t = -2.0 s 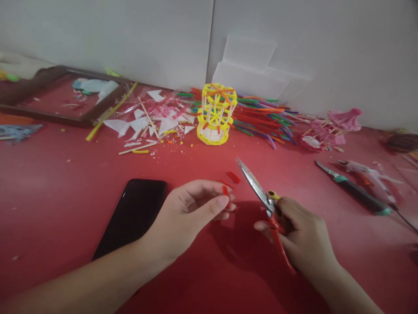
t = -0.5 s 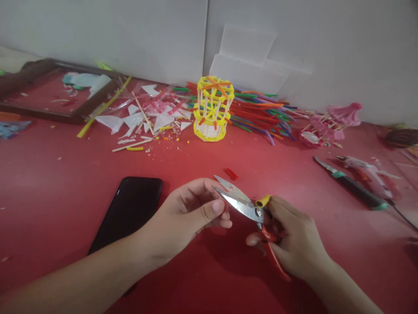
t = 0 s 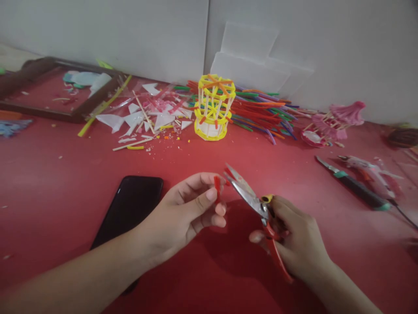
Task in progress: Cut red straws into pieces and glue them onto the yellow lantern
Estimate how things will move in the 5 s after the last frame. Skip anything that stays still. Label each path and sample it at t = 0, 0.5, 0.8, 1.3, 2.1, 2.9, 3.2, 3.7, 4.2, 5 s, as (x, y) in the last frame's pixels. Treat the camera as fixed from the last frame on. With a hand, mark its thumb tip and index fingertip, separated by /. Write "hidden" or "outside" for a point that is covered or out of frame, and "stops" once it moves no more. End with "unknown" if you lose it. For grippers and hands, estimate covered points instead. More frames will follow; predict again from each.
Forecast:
scissors with red and yellow handles: (265, 214) (269, 211) (291, 197) (294, 196) (267, 212) (255, 219) stops
bunch of red straw pieces: (217, 185) (228, 194) (232, 201) (242, 224) (225, 191) (221, 191) (220, 189) (217, 188) hidden hidden
left hand: (223, 194)/(220, 187) (228, 197)/(219, 184) (235, 208)/(220, 192) (250, 236)/(237, 211) (229, 196)/(217, 187) (231, 199)/(217, 193) (233, 200)/(216, 195) (230, 198)/(215, 194) stops
right hand: (246, 227)/(271, 228) (251, 219)/(281, 228) (260, 211)/(263, 214) (250, 217)/(258, 212) (248, 223)/(268, 219) (241, 232)/(264, 231) (240, 232)/(266, 235) (241, 231)/(265, 233) (242, 232)/(267, 235) (243, 228)/(267, 230)

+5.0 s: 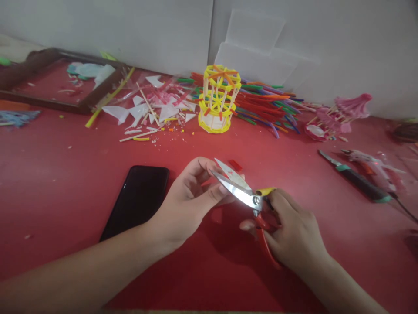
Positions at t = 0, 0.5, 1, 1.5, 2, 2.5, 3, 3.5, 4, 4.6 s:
scissors with red and yellow handles: (258, 204) (271, 194) (279, 182) (284, 173) (297, 176) stops
bunch of red straw pieces: hidden (227, 178) (223, 177) (229, 183) (237, 209) (222, 177) (215, 180) (224, 183) (218, 189) (220, 188)
left hand: (234, 184)/(218, 179) (230, 183)/(216, 178) (225, 181)/(217, 175) (232, 189)/(223, 172) (240, 210)/(239, 197) (226, 179)/(217, 174) (224, 181)/(213, 181) (229, 182)/(217, 178) (231, 187)/(220, 180) (231, 189)/(215, 182)
right hand: (247, 214)/(269, 218) (255, 204)/(277, 213) (265, 190)/(284, 202) (294, 188)/(293, 182) (252, 213)/(243, 215) (239, 178)/(232, 181) (251, 181)/(247, 184) (239, 186)/(234, 191) (235, 196)/(225, 193) (238, 196)/(231, 197)

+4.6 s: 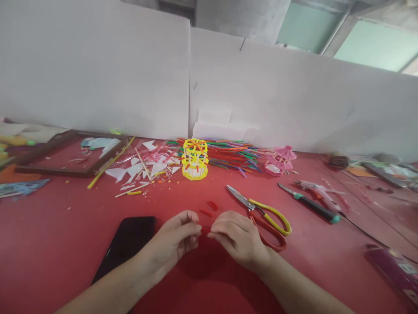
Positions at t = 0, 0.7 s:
bunch of red straw pieces: (204, 230) (198, 236)
left hand: (207, 227)/(196, 223) (201, 175)/(178, 152)
right hand: (213, 233)/(209, 235) (236, 208)/(233, 212)

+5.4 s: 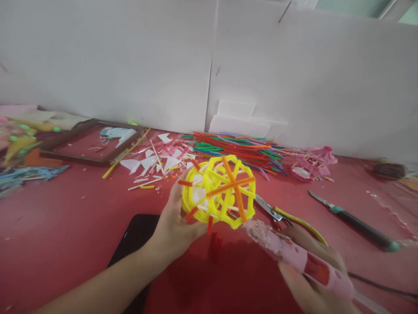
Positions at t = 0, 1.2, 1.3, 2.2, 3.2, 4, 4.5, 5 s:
yellow lantern: (219, 192) (196, 172) (194, 171) (219, 191) stops
pink glue gun: (297, 257) (294, 201) (297, 205) stops
left hand: (219, 221)/(197, 178) (213, 197)/(198, 173) (214, 197)/(209, 178) (231, 220)/(205, 194) (231, 224)/(206, 198) (233, 226)/(207, 193) (229, 231)/(207, 196) (232, 224)/(208, 195)
right hand: (280, 247)/(274, 237) (273, 211)/(267, 211) (252, 218)/(250, 222) (245, 227)/(243, 226) (249, 227)/(240, 227) (257, 232)/(248, 228) (252, 229)/(242, 226) (243, 239)/(246, 211)

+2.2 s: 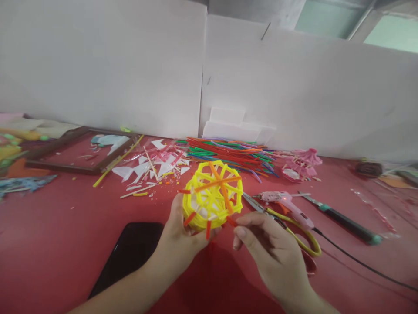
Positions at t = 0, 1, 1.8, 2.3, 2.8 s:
left hand: (224, 223)/(198, 198) (224, 227)/(200, 202) (226, 229)/(201, 198) (222, 234)/(200, 201) (225, 227)/(202, 199)
right hand: (237, 229)/(236, 228) (241, 229)/(233, 229) (248, 233)/(240, 230) (244, 230)/(234, 228) (236, 241)/(237, 213)

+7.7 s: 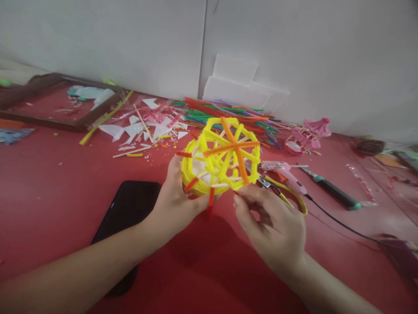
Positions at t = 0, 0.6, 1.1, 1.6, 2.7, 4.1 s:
left hand: (217, 194)/(199, 160) (223, 193)/(201, 161) (226, 193)/(203, 161) (225, 192)/(205, 159) (226, 192)/(204, 160) (227, 199)/(206, 157)
right hand: (241, 199)/(236, 193) (243, 198)/(233, 192) (235, 204)/(240, 183) (241, 202)/(234, 190) (240, 199)/(226, 194) (241, 196)/(242, 203)

